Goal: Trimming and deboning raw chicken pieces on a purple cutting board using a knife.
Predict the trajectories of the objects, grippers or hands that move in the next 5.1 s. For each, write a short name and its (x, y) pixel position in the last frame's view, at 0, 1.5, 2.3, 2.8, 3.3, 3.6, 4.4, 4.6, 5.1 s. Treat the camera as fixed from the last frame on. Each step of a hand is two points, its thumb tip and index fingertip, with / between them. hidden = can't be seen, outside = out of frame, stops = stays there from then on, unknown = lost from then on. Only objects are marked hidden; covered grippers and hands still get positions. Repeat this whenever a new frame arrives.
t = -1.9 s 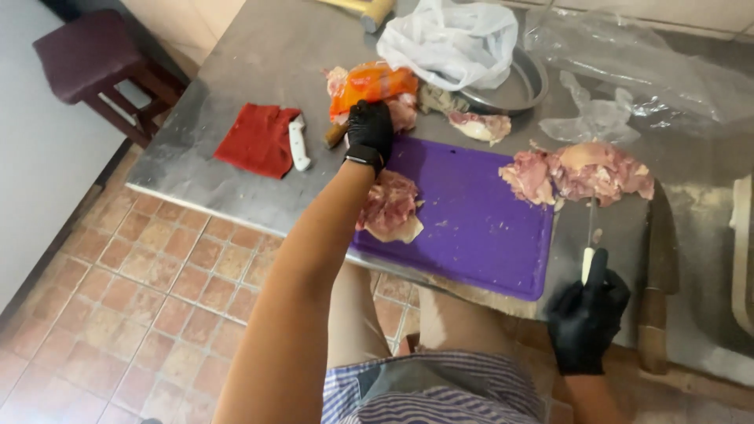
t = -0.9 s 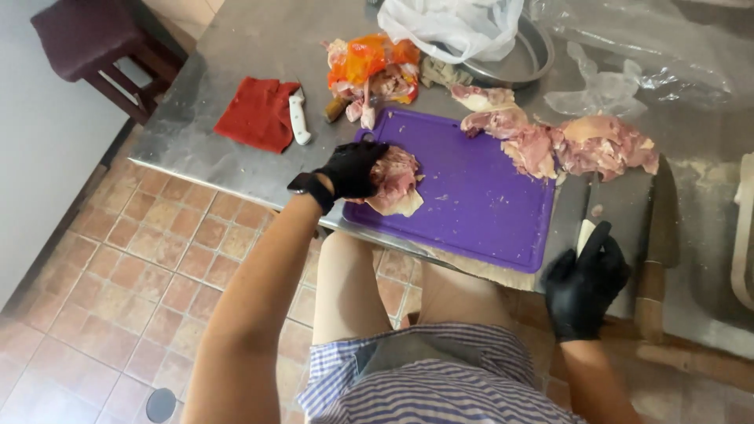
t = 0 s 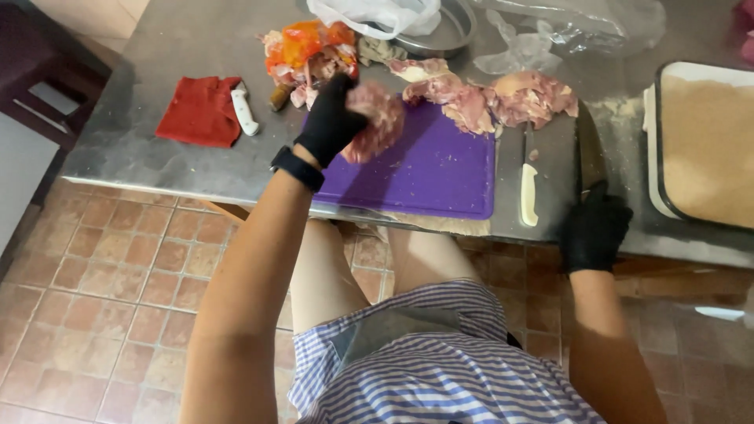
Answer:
boneless raw chicken thigh: (372, 121) (386, 149) (403, 128) (399, 143) (409, 148) (401, 142) (378, 137) (379, 137) (373, 131)
large wooden-handled knife: (590, 171) (583, 160) (513, 173) (507, 171) (509, 172) (507, 170) (438, 177) (413, 181) (381, 158)
left hand: (367, 115)/(364, 96) (344, 158)/(335, 152) (409, 110)/(409, 76) (381, 151)/(382, 138) (400, 129)/(398, 119) (397, 106)/(400, 97) (376, 183)/(383, 174) (377, 188)/(382, 175) (389, 179)/(390, 169)
right hand: (591, 202)/(604, 190) (573, 205)/(575, 197) (515, 220)/(522, 212) (508, 216)/(515, 208) (514, 218)/(519, 210) (513, 211)/(518, 201) (472, 213)/(470, 191) (454, 207)/(442, 188) (426, 170)/(401, 157)

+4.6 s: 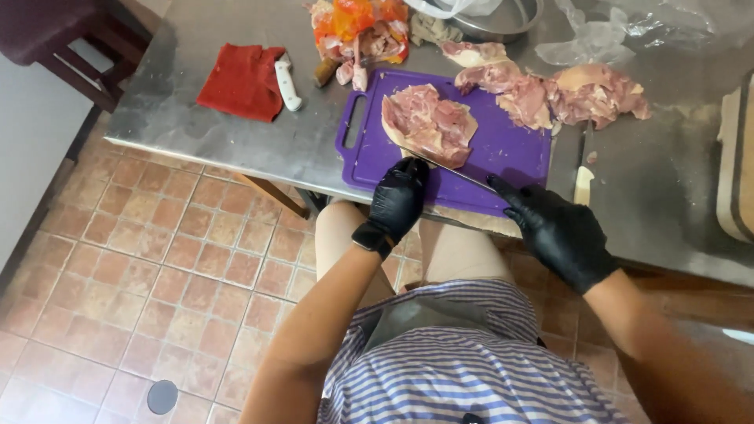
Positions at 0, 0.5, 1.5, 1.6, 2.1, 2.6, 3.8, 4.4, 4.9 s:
boneless raw chicken thigh: (429, 124) (426, 118) (414, 100) (422, 102) (423, 115) (420, 115) (414, 129) (411, 109) (424, 121)
large wooden-handled knife: (465, 175) (428, 147) (472, 124) (494, 129) (507, 175) (470, 154) (410, 154) (418, 125) (454, 143)
pale chicken skin: hidden hidden (417, 132) (425, 133) (426, 138) (419, 145) (407, 161) (413, 149) (423, 151)
left hand: (418, 177)/(424, 164) (433, 170)/(435, 159) (434, 160)/(421, 159) (437, 160)/(422, 164) (419, 160)/(423, 145) (442, 189)/(431, 179) (455, 202)/(437, 176) (457, 199)/(437, 182) (440, 182)/(428, 162)
right hand: (507, 208)/(497, 186) (476, 164)/(451, 148) (508, 143)/(497, 123) (537, 147)/(522, 123) (562, 203)/(546, 176) (529, 177)/(492, 158) (458, 170)/(448, 157) (465, 141)/(441, 132) (500, 171)/(483, 152)

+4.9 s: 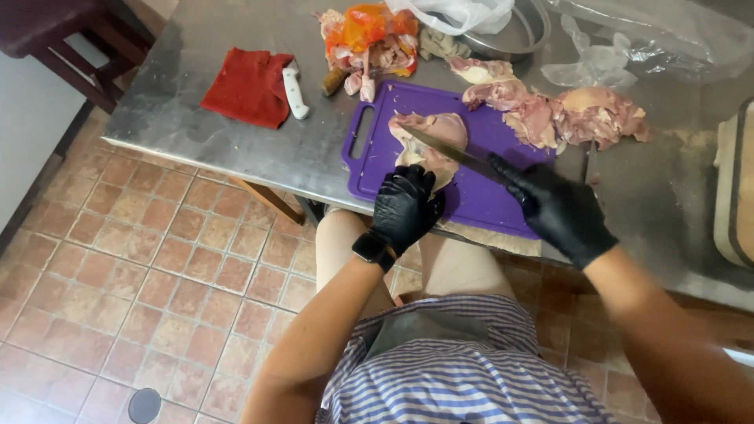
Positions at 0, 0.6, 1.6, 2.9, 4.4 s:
boneless raw chicken thigh: (431, 134) (428, 115) (424, 148) (438, 112) (459, 116)
large wooden-handled knife: (462, 158) (423, 129) (437, 175) (417, 126) (418, 133)
pale chicken skin: (429, 164) (415, 150) (403, 176) (415, 149) (410, 184)
left hand: (445, 195)/(433, 175) (449, 203)/(436, 187) (456, 211)/(440, 186) (448, 186)/(427, 167) (399, 208)/(394, 206)
right hand: (507, 188)/(490, 168) (476, 152)/(446, 136) (499, 199)/(466, 183) (475, 149)/(440, 134) (481, 165)/(437, 132)

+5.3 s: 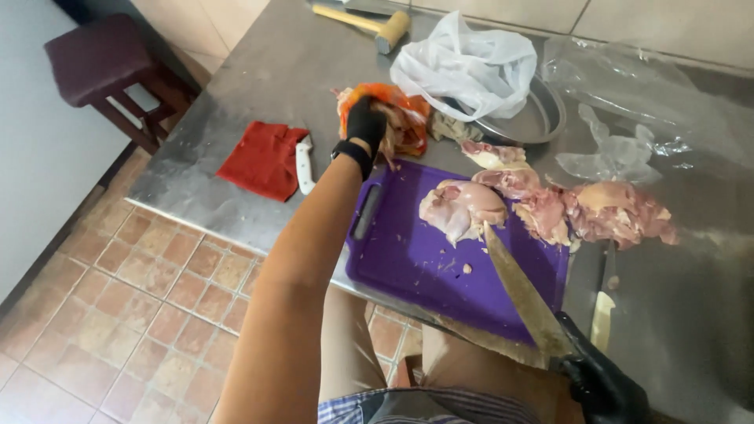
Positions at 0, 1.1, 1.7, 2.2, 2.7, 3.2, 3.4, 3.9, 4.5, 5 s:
boneless raw chicken thigh: (462, 208) (448, 213) (451, 227) (457, 223) (455, 221) (463, 221) stops
large wooden-handled knife: (529, 300) (571, 307) (513, 297) (461, 258) (438, 232) (499, 341) (507, 328) (517, 319) (542, 306) (465, 280)
pale chicken skin: (389, 127) (372, 116) stops
raw chicken fillet: hidden hidden hidden hidden hidden (384, 201) (407, 224) (417, 230) (456, 196) (418, 245)
orange plastic bag of scraps: (386, 115) (371, 114) stops
left hand: (390, 126)/(383, 107) (465, 180)/(448, 176) (424, 233)/(423, 214) (434, 214)/(422, 198) (427, 211)/(418, 199) (384, 186)/(376, 182) (405, 200)/(400, 204) (424, 269)/(432, 249) (444, 179)/(461, 165) (407, 270)/(419, 260)
right hand: (602, 362)/(594, 352) (589, 380)/(602, 334) (531, 358)/(538, 319) (483, 299)/(482, 270) (455, 279)/(463, 269) (534, 400)/(530, 351) (541, 392)/(540, 337) (540, 402)/(543, 347) (551, 375)/(562, 339) (492, 329)/(494, 297)

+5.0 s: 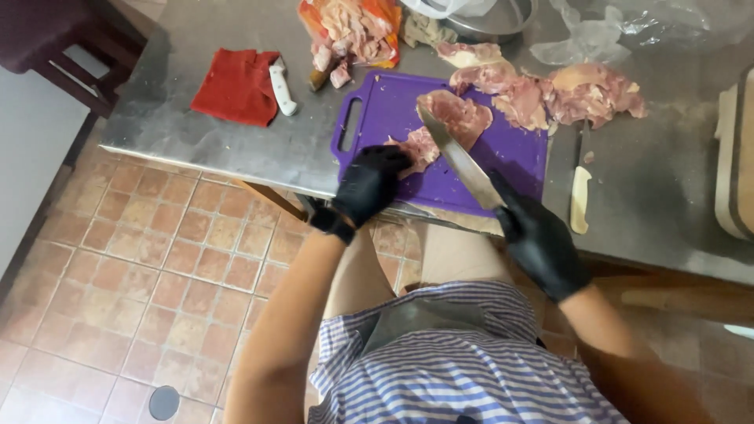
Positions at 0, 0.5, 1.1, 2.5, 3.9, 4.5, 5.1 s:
large wooden-handled knife: (465, 168) (410, 130) (446, 160) (450, 119) (502, 197) (654, 153) (681, 157)
raw chicken fillet: (415, 151) (404, 152) (408, 152) (419, 146) (423, 154) (420, 129) (630, 31)
left hand: (406, 178)/(417, 166) (428, 173)/(429, 170) (428, 173)/(430, 170) (430, 187)/(436, 161) (409, 170)/(411, 147) (414, 128)/(399, 132) (636, 23)/(617, 29)
right hand: (495, 208)/(494, 180) (450, 171)/(436, 145) (489, 205)/(477, 180) (485, 160)/(477, 136) (544, 224)/(534, 189) (647, 201)/(673, 167) (667, 207)/(694, 179)

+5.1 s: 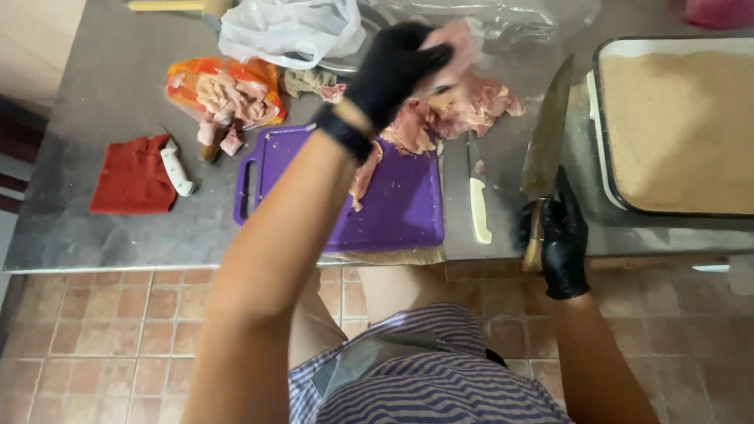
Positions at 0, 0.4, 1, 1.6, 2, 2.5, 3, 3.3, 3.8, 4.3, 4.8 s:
boneless raw chicken thigh: (365, 171) (365, 171) (357, 159) (332, 186) (332, 185) (332, 182) (325, 185) (321, 183) (326, 189) (341, 185) (322, 181)
large wooden-handled knife: (545, 153) (544, 155) (536, 150) (527, 152) (377, 191) (333, 211) (307, 192) (304, 179) (434, 187) (428, 218) (418, 219)
raw chicken fillet: (452, 57) (466, 100) stops
left hand: (450, 51)/(437, 59) (373, 99)/(373, 89) (355, 155)/(348, 146) (298, 185)/(293, 179) (295, 183)/(290, 165) (309, 203)/(306, 194) (302, 204)/(299, 197) (300, 203)/(294, 194) (351, 202)/(361, 166) (347, 191)/(337, 165) (332, 150)/(325, 153)
right hand: (546, 203)/(564, 170) (543, 206)/(564, 173) (535, 201)/(553, 166) (530, 203)/(548, 170) (406, 236)/(405, 202) (362, 250)/(352, 214) (325, 231)/(318, 195) (328, 207)/(317, 172) (453, 246)/(461, 199) (450, 264)/(448, 239) (440, 269)/(441, 243)

